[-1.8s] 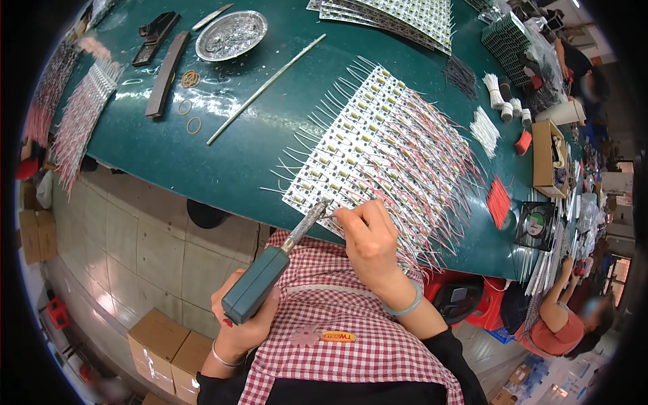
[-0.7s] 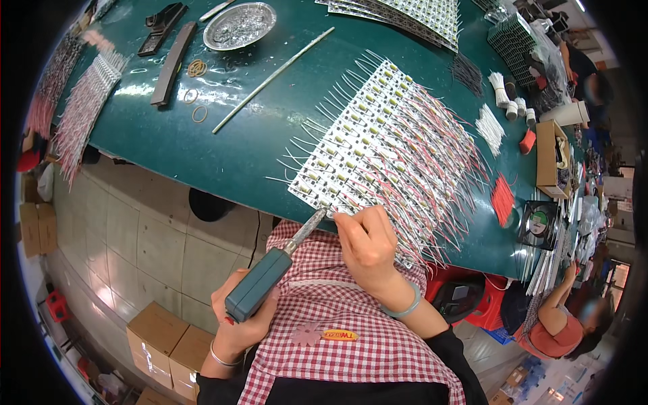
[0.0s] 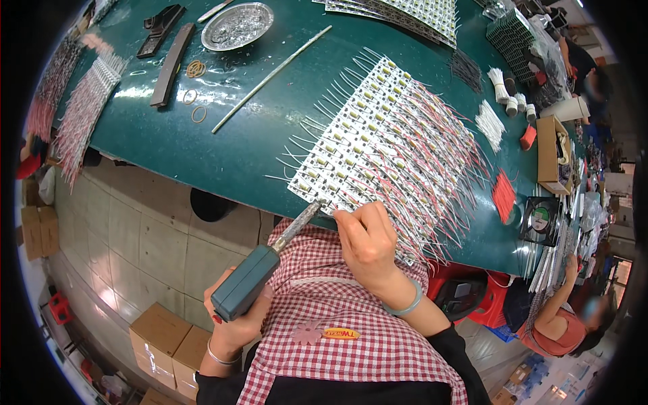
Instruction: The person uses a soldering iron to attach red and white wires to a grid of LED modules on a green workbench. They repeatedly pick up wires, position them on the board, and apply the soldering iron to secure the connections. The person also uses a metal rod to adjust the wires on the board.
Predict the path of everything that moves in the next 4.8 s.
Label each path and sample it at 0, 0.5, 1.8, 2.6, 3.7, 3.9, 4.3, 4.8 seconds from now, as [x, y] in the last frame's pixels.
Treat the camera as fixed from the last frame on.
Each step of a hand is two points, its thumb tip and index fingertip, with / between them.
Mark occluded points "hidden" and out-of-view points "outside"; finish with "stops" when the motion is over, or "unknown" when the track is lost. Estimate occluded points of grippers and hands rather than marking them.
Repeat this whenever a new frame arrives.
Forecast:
teal soldering gun: [257, 267] [269, 265] [153, 60] [121, 110] [134, 88] stops
long thin metal rod: [270, 76] [270, 76] [270, 76] [270, 76] [270, 76] [270, 76] [262, 74] [236, 237]
left hand: [266, 290]/[260, 279] [270, 287]/[264, 280] [166, 84]/[163, 85] [122, 121]/[131, 120] [218, 99]/[208, 93] [236, 100]/[224, 95] [240, 100]/[230, 102] [227, 282]/[231, 276]
right hand: [341, 220]/[340, 213] [342, 221]/[340, 212] [370, 220]/[371, 214] [449, 91]/[451, 86] [443, 92]/[444, 70] [408, 116]/[409, 88] [380, 142]/[384, 105] [390, 140]/[390, 106]

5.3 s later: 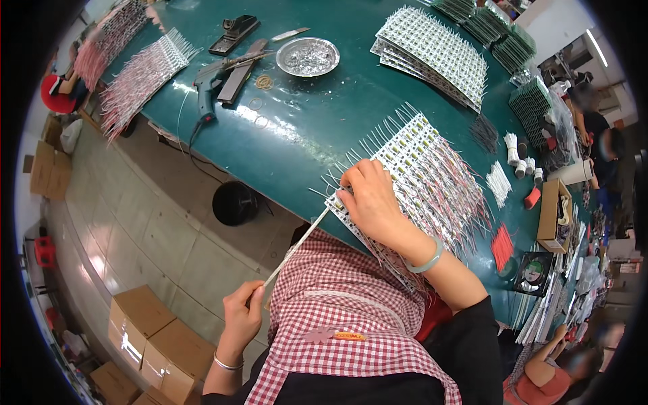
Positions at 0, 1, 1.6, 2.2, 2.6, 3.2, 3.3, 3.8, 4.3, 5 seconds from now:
long thin metal rod: [294, 250] [296, 256] [305, 245] [300, 234] [305, 231] [310, 232] [309, 233] [315, 226] [322, 211] [275, 226]
left hand: [260, 288]/[262, 286] [257, 287]/[270, 293] [273, 282]/[279, 278] [269, 278]/[273, 273] [273, 273]/[279, 271] [280, 273]/[286, 272] [280, 273]/[286, 272] [284, 268]/[289, 267] [288, 254]/[292, 251] [255, 268]/[260, 261]
right hand: [343, 193]/[345, 183] [317, 239]/[319, 233] [333, 215]/[332, 207] [343, 195]/[347, 184] [344, 192]/[345, 187] [342, 193]/[345, 188] [341, 191]/[344, 187] [350, 196]/[351, 189] [388, 186]/[384, 177] [341, 183]/[345, 182]

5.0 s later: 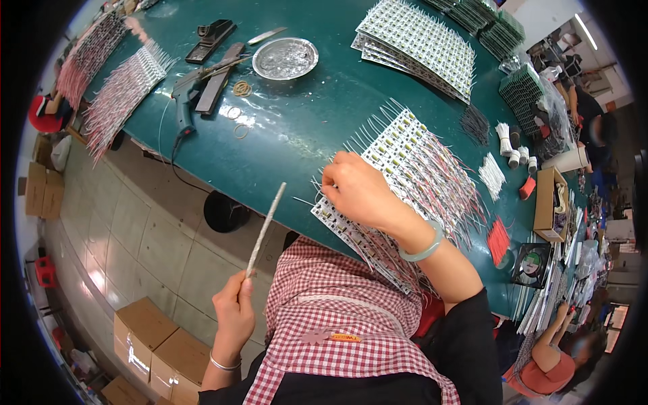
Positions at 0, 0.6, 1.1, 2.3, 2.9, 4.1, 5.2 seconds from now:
long thin metal rod: [260, 240] [271, 243] [286, 235] [299, 225] [313, 208] [295, 222] [319, 202]
left hand: [247, 280]/[251, 272] [254, 282]/[258, 274] [262, 275]/[267, 256] [265, 274]/[270, 261] [284, 253]/[283, 244] [276, 256]/[276, 247] [293, 237]/[295, 232]
right hand: [325, 188]/[330, 187] [331, 197]/[331, 188] [365, 190]/[368, 182] [371, 201]/[369, 188] [370, 203]/[368, 190] [349, 178]/[350, 173] [387, 166]/[383, 156]

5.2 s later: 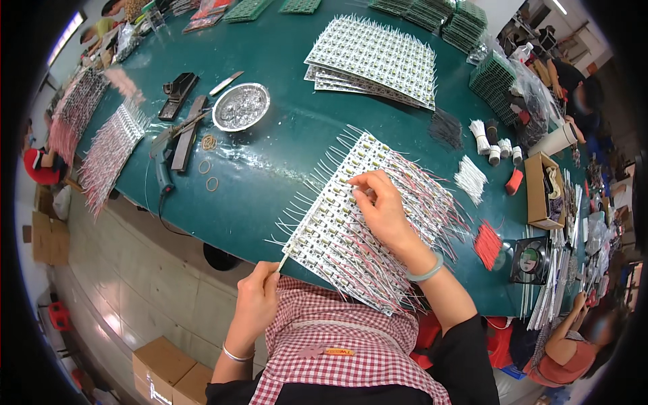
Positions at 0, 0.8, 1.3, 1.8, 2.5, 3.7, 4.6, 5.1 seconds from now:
long thin metal rod: [296, 238] [296, 239] [303, 232] [308, 229] [318, 235] [321, 235] [323, 238] [295, 225]
left hand: [275, 273]/[278, 268] [277, 275]/[280, 270] [286, 263]/[286, 258] [289, 263]/[289, 252] [294, 280]/[305, 253] [294, 283]/[308, 249] [292, 289]/[308, 256] [270, 274]/[277, 250]
right hand: [356, 194]/[351, 185] [333, 187]/[333, 183] [358, 176]/[350, 171] [359, 185]/[339, 182] [364, 192]/[343, 196] [353, 215]/[345, 208] [347, 275]/[332, 264] [347, 177]/[348, 173]

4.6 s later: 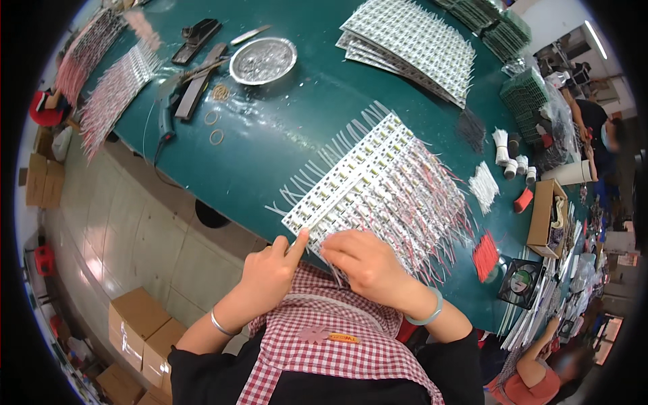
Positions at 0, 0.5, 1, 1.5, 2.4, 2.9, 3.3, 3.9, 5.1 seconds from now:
long thin metal rod: [324, 214] [297, 195] [303, 192] [317, 187] [338, 167] [354, 150] [354, 149] [355, 151] [370, 148]
left hand: [282, 262]/[305, 230] [262, 244]/[274, 220] [262, 240]/[277, 216] [276, 231]/[292, 206] [297, 210]/[317, 185] [312, 190]/[336, 164] [314, 186]/[335, 163] [319, 187]/[338, 165] [335, 179]/[352, 159]
right hand: [344, 258]/[331, 245] [362, 155]/[364, 151] [357, 163]/[360, 157] [392, 157]/[394, 152] [381, 163]/[384, 159] [378, 167]/[382, 162] [386, 160]/[386, 156] [396, 118]/[397, 122] [410, 132]/[400, 120]

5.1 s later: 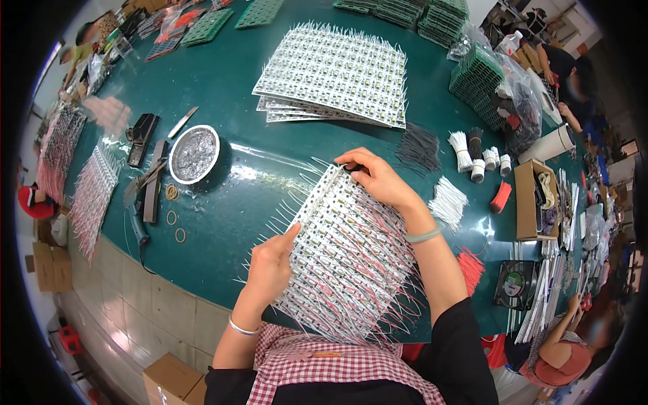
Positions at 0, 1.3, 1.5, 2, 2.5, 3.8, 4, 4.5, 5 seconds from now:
long thin metal rod: [313, 207] [325, 214] [326, 214] [327, 214] [302, 210] [333, 213] [290, 199] [236, 215] [233, 216]
left hand: [288, 246]/[298, 223] [298, 264]/[316, 230] [298, 262]/[315, 230] [300, 265]/[318, 232] [285, 261]/[291, 232] [304, 264]/[318, 232] [271, 249]/[278, 222] [224, 253]/[225, 231] [231, 250]/[226, 233]
right hand: [352, 173]/[338, 165] [367, 180]/[357, 179] [368, 183]/[357, 179] [367, 180]/[354, 171] [344, 205]/[340, 198] [337, 255]/[342, 221] [336, 257]/[342, 220] [347, 264]/[348, 229] [341, 275]/[347, 240]

